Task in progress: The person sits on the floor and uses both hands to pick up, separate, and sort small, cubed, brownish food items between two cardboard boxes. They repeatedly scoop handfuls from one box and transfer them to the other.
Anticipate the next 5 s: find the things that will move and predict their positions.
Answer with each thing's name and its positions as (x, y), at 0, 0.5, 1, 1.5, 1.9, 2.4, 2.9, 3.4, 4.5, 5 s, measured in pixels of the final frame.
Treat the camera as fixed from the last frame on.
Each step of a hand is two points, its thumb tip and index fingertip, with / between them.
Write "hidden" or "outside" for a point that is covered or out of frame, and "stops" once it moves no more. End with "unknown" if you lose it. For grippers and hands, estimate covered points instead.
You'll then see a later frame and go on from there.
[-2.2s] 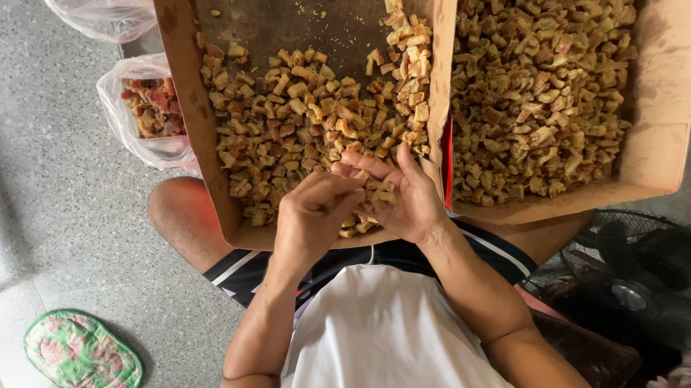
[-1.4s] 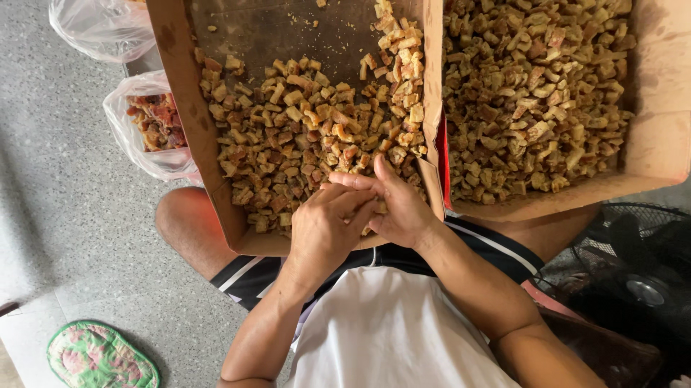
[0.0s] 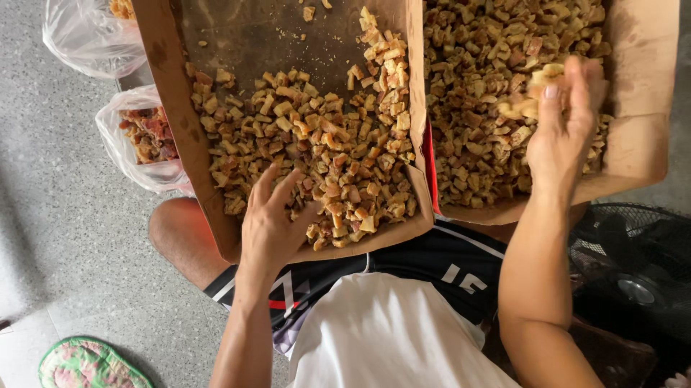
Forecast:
handful of brown food cubes: hidden hidden hidden (280, 127) (324, 177) (345, 192) (346, 190) (347, 191) (350, 204) (508, 107)
left hand: (318, 207)/(294, 170) (329, 204)/(294, 157) (262, 163)/(257, 154) (270, 141)/(257, 128) (260, 179)/(276, 158) (280, 188)/(303, 174) (289, 195)/(312, 171) (288, 187)/(311, 167) (282, 224)/(325, 175) (348, 219)/(320, 161)
right hand: (556, 81)/(572, 50) (349, 84)/(368, 26) (325, 204)/(328, 138) (289, 150)/(281, 110) (355, 149)/(333, 145) (399, 149)/(360, 148) (401, 149)/(361, 142) (393, 161)/(365, 151) (362, 161)/(348, 174) (495, 104)/(515, 79)

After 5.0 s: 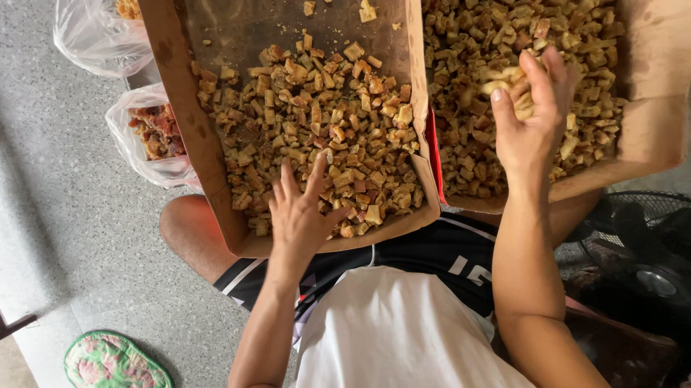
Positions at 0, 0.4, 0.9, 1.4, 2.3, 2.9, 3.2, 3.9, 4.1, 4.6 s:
handful of brown food cubes: hidden hidden (322, 149) (348, 161) (317, 184) (335, 196) (321, 187) (340, 192) (357, 182) (360, 173)
left hand: (351, 210)/(321, 152) (351, 190)/(321, 144) (277, 141)/(294, 128) (263, 165)/(291, 144) (279, 169)/(308, 139) (321, 183)/(335, 169) (280, 168)/(314, 149) (280, 184)/(279, 164) (316, 188)/(323, 185) (374, 200)/(353, 177)
right hand: (497, 88)/(517, 61) (391, 209)/(374, 147) (332, 153)/(326, 127) (398, 117)/(368, 105) (356, 185)/(348, 152) (367, 183)/(359, 166) (389, 150)/(371, 153) (362, 155)/(322, 152) (377, 149)/(340, 138) (390, 138)/(350, 125)

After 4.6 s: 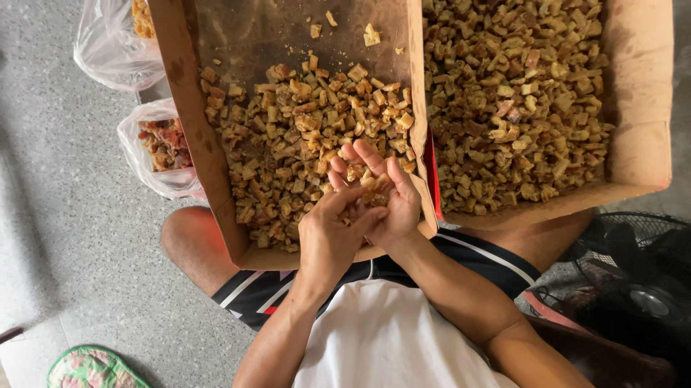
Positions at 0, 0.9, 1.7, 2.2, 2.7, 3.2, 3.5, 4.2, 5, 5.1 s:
handful of brown food cubes: (367, 188) (372, 201) hidden hidden hidden hidden hidden hidden hidden hidden
handful of brown food cubes: hidden hidden hidden (326, 158) (347, 174) (359, 178) (356, 183) (355, 185) (354, 203) (354, 201)
left hand: (381, 213)/(361, 191) (388, 209)/(391, 194) (330, 248)/(298, 188) (320, 174)/(300, 156) (297, 177)/(318, 160) (295, 187)/(310, 166) (295, 185)/(311, 171) (304, 187)/(315, 175) (326, 204)/(313, 176) (334, 203)/(323, 176)
right hand: (397, 155)/(359, 142) (374, 172)/(357, 178) (378, 215)/(391, 153) (327, 197)/(342, 152) (382, 148)/(347, 137) (387, 153)/(353, 147) (382, 158)/(352, 146) (386, 156)/(348, 149) (366, 178)/(346, 183) (349, 188)/(340, 187)

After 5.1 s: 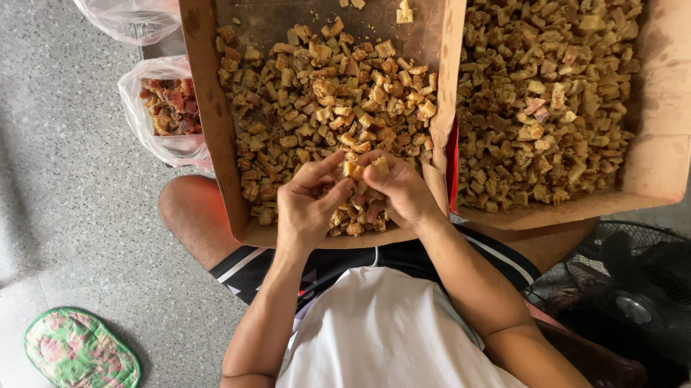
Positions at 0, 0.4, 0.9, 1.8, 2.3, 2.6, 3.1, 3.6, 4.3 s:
handful of brown food cubes: (369, 183) (371, 177) (361, 171) (548, 106) hidden hidden hidden hidden hidden
handful of brown food cubes: hidden hidden hidden hidden hidden (342, 128) (360, 166) (364, 178) (374, 185)
left hand: (351, 183)/(342, 153) (341, 180)/(349, 168) (330, 170)/(331, 157) (341, 164)/(309, 127) (333, 107)/(322, 78) (332, 131)/(324, 105) (304, 156)/(332, 144) (306, 169)/(330, 150) (324, 175)/(334, 162)
right hand: (370, 168)/(358, 167) (358, 170)/(355, 161) (387, 143)/(361, 154) (369, 195)/(381, 118) (371, 119)/(355, 72) (337, 150)/(343, 115) (398, 122)/(361, 121) (416, 141)/(380, 135) (406, 148)/(372, 158)

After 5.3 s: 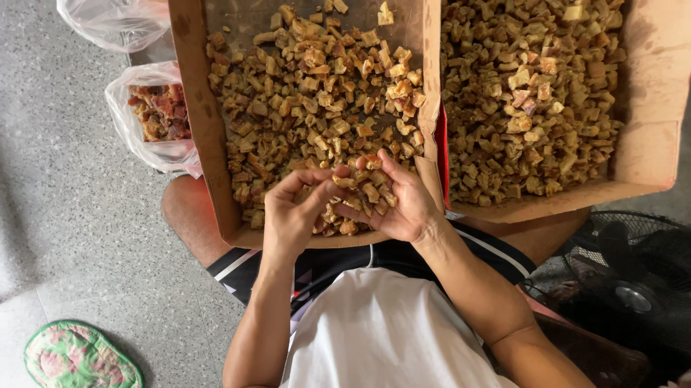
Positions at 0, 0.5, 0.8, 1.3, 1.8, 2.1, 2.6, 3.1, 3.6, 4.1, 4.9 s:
handful of brown food cubes: (367, 190) (373, 187) (371, 184) (371, 179) (374, 179) (381, 182) (380, 191) (379, 198) (377, 198) (375, 198) (407, 187)
small clump of food cubes: hidden hidden hidden hidden hidden (351, 177) (355, 189) (358, 194) (353, 197) (355, 192) (408, 178)
left hand: (331, 185)/(333, 179) (357, 194)/(354, 194) (359, 199)/(346, 185) (368, 195)/(359, 190) (372, 200)/(371, 181) (350, 197)/(352, 181) (359, 214)/(344, 173) (359, 206)/(356, 185) (339, 194)/(343, 202) (356, 200)/(353, 195) (405, 186)/(401, 174)
right hand: (387, 152)/(363, 164) (388, 152)/(364, 163) (387, 153)/(362, 161) (387, 156)/(360, 160) (388, 159)/(364, 162) (395, 159)/(371, 158) (372, 193)/(362, 175) (370, 203)/(363, 183) (370, 201)/(359, 189) (367, 196)/(360, 186) (422, 147)/(397, 151)

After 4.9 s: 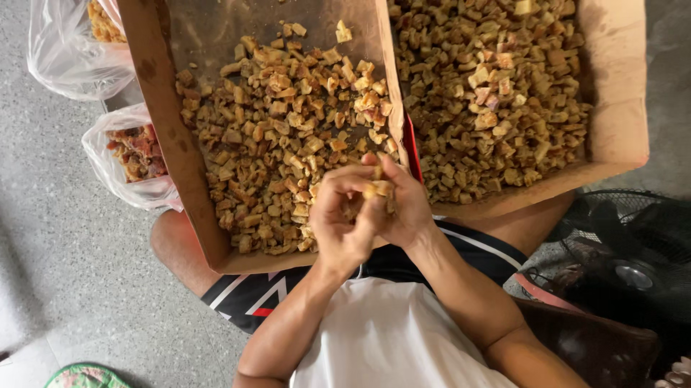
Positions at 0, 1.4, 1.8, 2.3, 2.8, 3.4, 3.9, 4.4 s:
handful of brown food cubes: (378, 197) (490, 82) hidden hidden hidden hidden hidden hidden
small clump of food cubes: (375, 190) (337, 206) (327, 216) (333, 217) (336, 217) (341, 219) hidden hidden
left hand: (373, 197)/(368, 186) (335, 224)/(329, 199) (327, 232)/(317, 202) (328, 228)/(325, 208) (323, 222)/(327, 207) (333, 237)/(330, 207) (310, 229)/(277, 190) (324, 180)/(296, 158)
right hand: (391, 155)/(367, 163) (351, 209)/(342, 194) (347, 226)/(341, 210) (339, 230)/(324, 194) (345, 226)/(338, 222) (361, 223)/(329, 205) (450, 133)/(465, 101) (359, 180)/(332, 131)

